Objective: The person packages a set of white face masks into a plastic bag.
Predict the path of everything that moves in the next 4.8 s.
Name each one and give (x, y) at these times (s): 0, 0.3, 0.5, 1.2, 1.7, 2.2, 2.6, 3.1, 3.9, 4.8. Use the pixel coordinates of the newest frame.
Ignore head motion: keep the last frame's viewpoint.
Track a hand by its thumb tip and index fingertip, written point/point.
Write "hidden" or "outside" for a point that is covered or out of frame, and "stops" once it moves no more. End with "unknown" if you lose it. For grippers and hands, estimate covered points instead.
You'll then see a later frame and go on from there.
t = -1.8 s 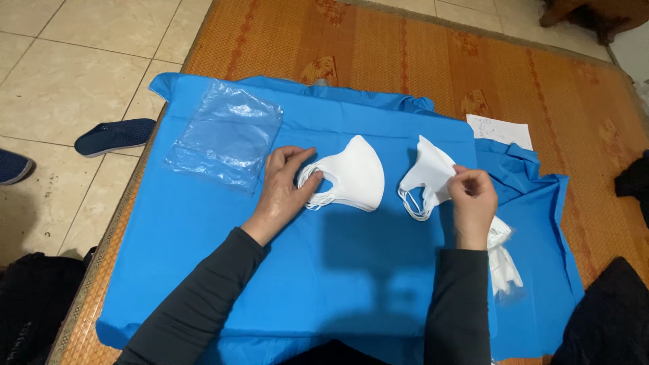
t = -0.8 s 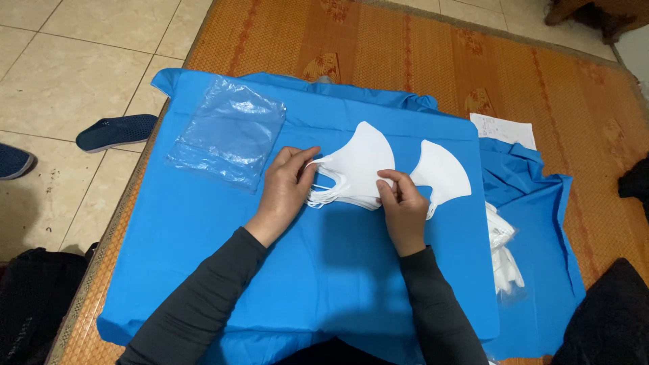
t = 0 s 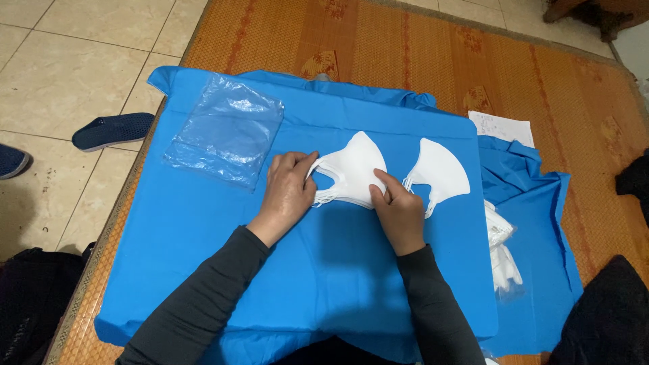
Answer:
white face mask: (440, 170) (440, 170) (440, 170) (438, 166) (437, 166) (385, 181) (363, 162) (353, 169) stops
left hand: (308, 179)/(316, 152) (310, 179)/(315, 154) (319, 177)/(312, 152) (320, 174)/(310, 150) (323, 175)/(313, 149) (348, 207)/(348, 157) (316, 164)/(315, 139) (319, 177)/(315, 152) (319, 174)/(308, 150) (319, 172)/(309, 149)
right hand: (372, 188)/(377, 170) (378, 186)/(384, 169) (421, 174)/(427, 161) (446, 184)/(471, 167) (463, 173)/(468, 171) (422, 181)/(423, 172) (391, 176)/(399, 156) (377, 180)/(375, 166) (447, 175)/(455, 159) (448, 186)/(465, 167)

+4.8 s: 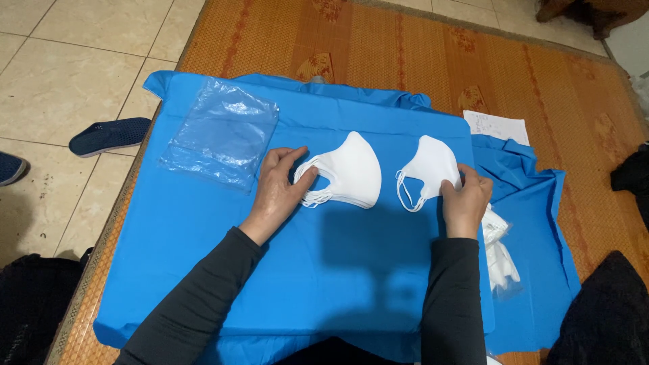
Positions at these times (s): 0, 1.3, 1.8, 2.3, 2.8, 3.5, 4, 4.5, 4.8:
white face mask: (432, 166) (418, 166) (366, 160) (352, 165) (349, 168) (350, 168) (350, 168) hidden hidden
white face mask: hidden hidden (436, 167) (436, 167) (436, 167) (432, 168) (435, 164) (372, 163) (358, 158)
left hand: (316, 172)/(305, 150) (334, 186)/(324, 147) (316, 169)/(318, 143) (312, 166)/(314, 149) (310, 172)/(313, 155) (318, 173)/(304, 147) (322, 178)/(314, 150) (344, 198)/(331, 143) (316, 167)/(315, 138)
right hand: (445, 185)/(461, 166) (450, 179)/(458, 175) (393, 184)/(411, 147) (378, 185)/(378, 165) (373, 187)/(371, 168) (452, 181)/(473, 166) (453, 179)/(462, 172) (403, 178)/(413, 157) (384, 180)/(390, 157)

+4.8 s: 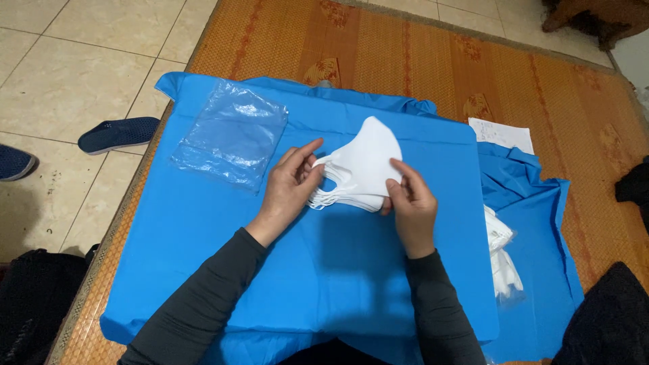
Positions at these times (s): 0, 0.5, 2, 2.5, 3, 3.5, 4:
stack of white face masks: (357, 198) (356, 178) (367, 181) stops
left hand: (323, 169)/(322, 140) (318, 169)/(320, 149) (363, 193)/(362, 163) (366, 200)/(364, 165) (365, 198)/(363, 170) (364, 200)/(362, 172) (360, 199)/(354, 176)
right hand: (390, 183)/(395, 160) (379, 189)/(384, 168) (368, 199)/(388, 160) (375, 203)/(401, 159) (376, 201)/(401, 161) (371, 204)/(385, 164) (375, 201)/(390, 159)

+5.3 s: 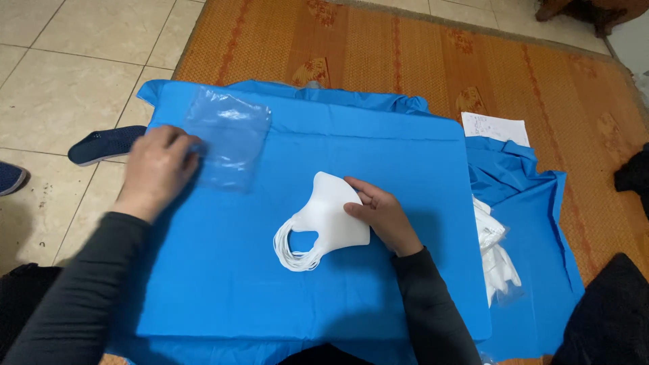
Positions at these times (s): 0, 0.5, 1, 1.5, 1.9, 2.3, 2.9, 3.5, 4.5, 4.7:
stack of white face masks: (330, 216) (324, 211) (321, 212) (323, 209) (319, 202) (312, 194) (314, 165) (315, 157) (304, 147) (301, 140)
clear plastic bag: (223, 139) (312, 148) (316, 146) (319, 147) (317, 142) (312, 146) (310, 138) (311, 130) (297, 143) (294, 143)
left hand: (198, 159)/(200, 143) (304, 181)/(303, 174) (311, 166)/(306, 162) (305, 188)/(276, 148) (307, 192)/(305, 182) (301, 180)/(305, 182) (288, 170)/(296, 169) (280, 165)/(272, 134) (288, 183)/(263, 141) (295, 189)/(269, 142)
right hand: (346, 205)/(347, 179) (342, 205)/(340, 174) (338, 203)/(326, 190) (341, 198)/(335, 186) (331, 217)/(331, 181) (337, 212)/(325, 177) (338, 175)/(313, 150) (335, 171)/(302, 148) (318, 166)/(309, 127) (311, 167)/(303, 120)

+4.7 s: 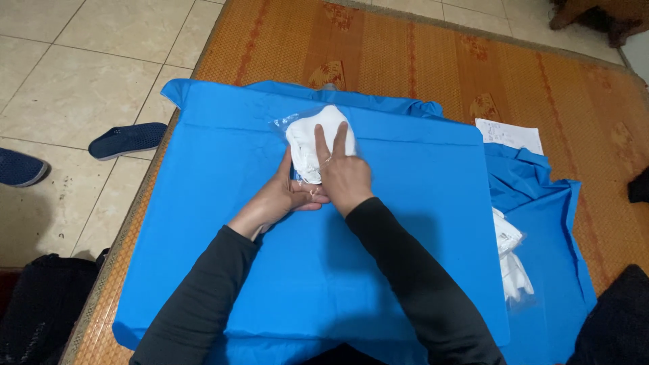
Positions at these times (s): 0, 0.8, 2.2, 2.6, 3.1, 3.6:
stack of white face masks: (318, 143) (333, 154) (346, 161) stops
clear plastic bag: (314, 146) (330, 157) (344, 166) (346, 166) (344, 160) (343, 160)
left hand: (313, 191)/(288, 144) (320, 197)/(310, 168) (311, 181)/(322, 159) (316, 185)/(321, 177) (316, 210)/(316, 186) (315, 173)/(302, 169)
right hand: (328, 170)/(323, 124) (340, 198)/(340, 167) (342, 231)/(350, 207) (357, 230)/(352, 200) (367, 211)/(365, 202) (369, 186)/(370, 192)

